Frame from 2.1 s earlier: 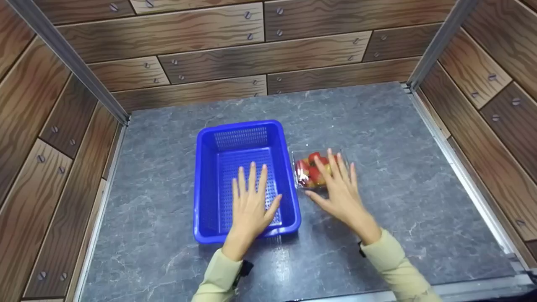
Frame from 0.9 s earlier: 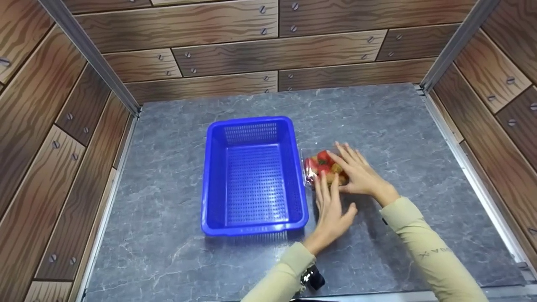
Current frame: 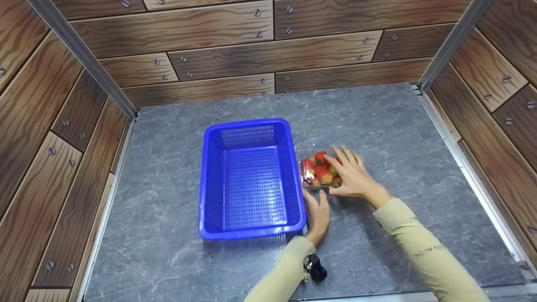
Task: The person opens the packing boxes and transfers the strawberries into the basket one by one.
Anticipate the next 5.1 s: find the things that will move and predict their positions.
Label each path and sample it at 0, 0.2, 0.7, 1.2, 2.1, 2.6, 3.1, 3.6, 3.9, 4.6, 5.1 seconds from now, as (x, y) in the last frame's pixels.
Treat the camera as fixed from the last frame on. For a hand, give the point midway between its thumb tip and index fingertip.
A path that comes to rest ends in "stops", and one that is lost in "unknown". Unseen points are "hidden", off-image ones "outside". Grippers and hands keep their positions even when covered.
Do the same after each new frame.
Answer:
left hand: (314, 190) (315, 190) (313, 187) (310, 185) (314, 185) (315, 186) (315, 188) (315, 189) (317, 189) (319, 197) (338, 220)
right hand: (332, 176) (331, 175) (330, 175) (327, 173) (328, 172) (330, 152) (353, 132) (356, 148) (354, 150) (354, 155) (353, 155)

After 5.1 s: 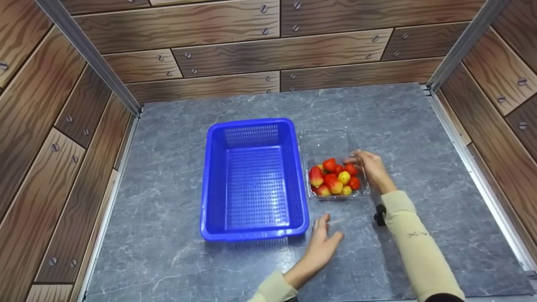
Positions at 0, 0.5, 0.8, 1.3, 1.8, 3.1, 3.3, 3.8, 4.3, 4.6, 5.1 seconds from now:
red strawberry with yellow end: (316, 177) (316, 177) (316, 177) (316, 177) (316, 177) (316, 177) (316, 177) (316, 176) (317, 174) (319, 168) (302, 161)
left hand: (342, 224) (338, 229) (314, 216) (227, 183) (210, 181) (213, 186) stops
right hand: (358, 157) (358, 157) (358, 157) (363, 155) (365, 150) (318, 180) (319, 181) (319, 180) (322, 176) (320, 170) (304, 163)

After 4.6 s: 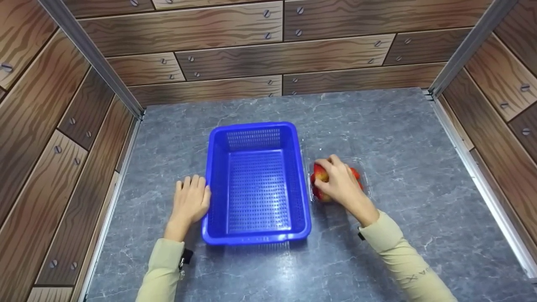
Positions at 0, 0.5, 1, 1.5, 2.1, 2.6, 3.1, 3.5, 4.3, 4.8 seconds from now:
red strawberry with yellow end: (321, 173) (305, 166) (280, 160) (257, 164) (245, 175) (245, 186) (246, 191) (246, 190) (252, 187) (252, 187)
right hand: (322, 174) (306, 168) (283, 163) (261, 168) (250, 180) (250, 191) (254, 194) (255, 195) (253, 181) (268, 163)

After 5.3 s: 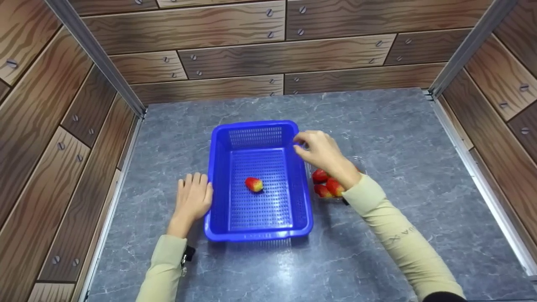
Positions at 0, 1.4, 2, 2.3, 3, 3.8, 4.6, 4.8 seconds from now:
red strawberry with green leaves: hidden (332, 168) (331, 170) (330, 170) (333, 166) (303, 162) (277, 185) (276, 192)
right hand: (301, 149) (338, 172) (336, 175) (336, 175) (339, 173) (309, 168) (286, 191) (284, 196)

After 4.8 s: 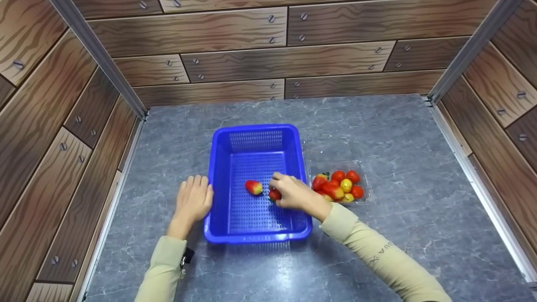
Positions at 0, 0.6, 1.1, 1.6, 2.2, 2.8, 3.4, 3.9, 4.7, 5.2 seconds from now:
red strawberry with green leaves: (275, 195) (273, 208) (272, 207) (272, 205) stops
red strawberry with yellow end: (333, 190) (333, 190) (333, 190) (333, 190) (333, 190) (333, 190) (332, 189) (331, 189) (326, 180) (305, 163)
right hand: (284, 199) (282, 211) (282, 211) (282, 208) (287, 183) (321, 168) (336, 190) (336, 193) (329, 185) (309, 170)

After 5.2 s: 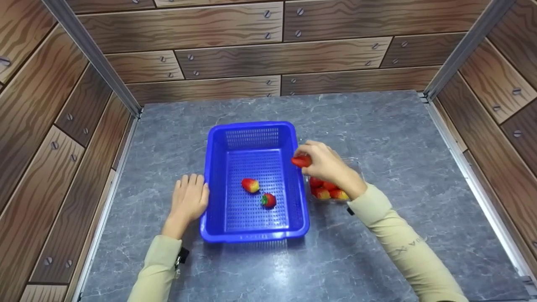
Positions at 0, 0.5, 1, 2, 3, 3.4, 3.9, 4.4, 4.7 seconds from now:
red strawberry with yellow end: (302, 161) (279, 169) (272, 178) (270, 185) (274, 189) stops
right hand: (306, 168) (285, 176) (280, 185) (279, 187) (274, 182) (284, 169) (310, 164) (334, 181) (341, 187)

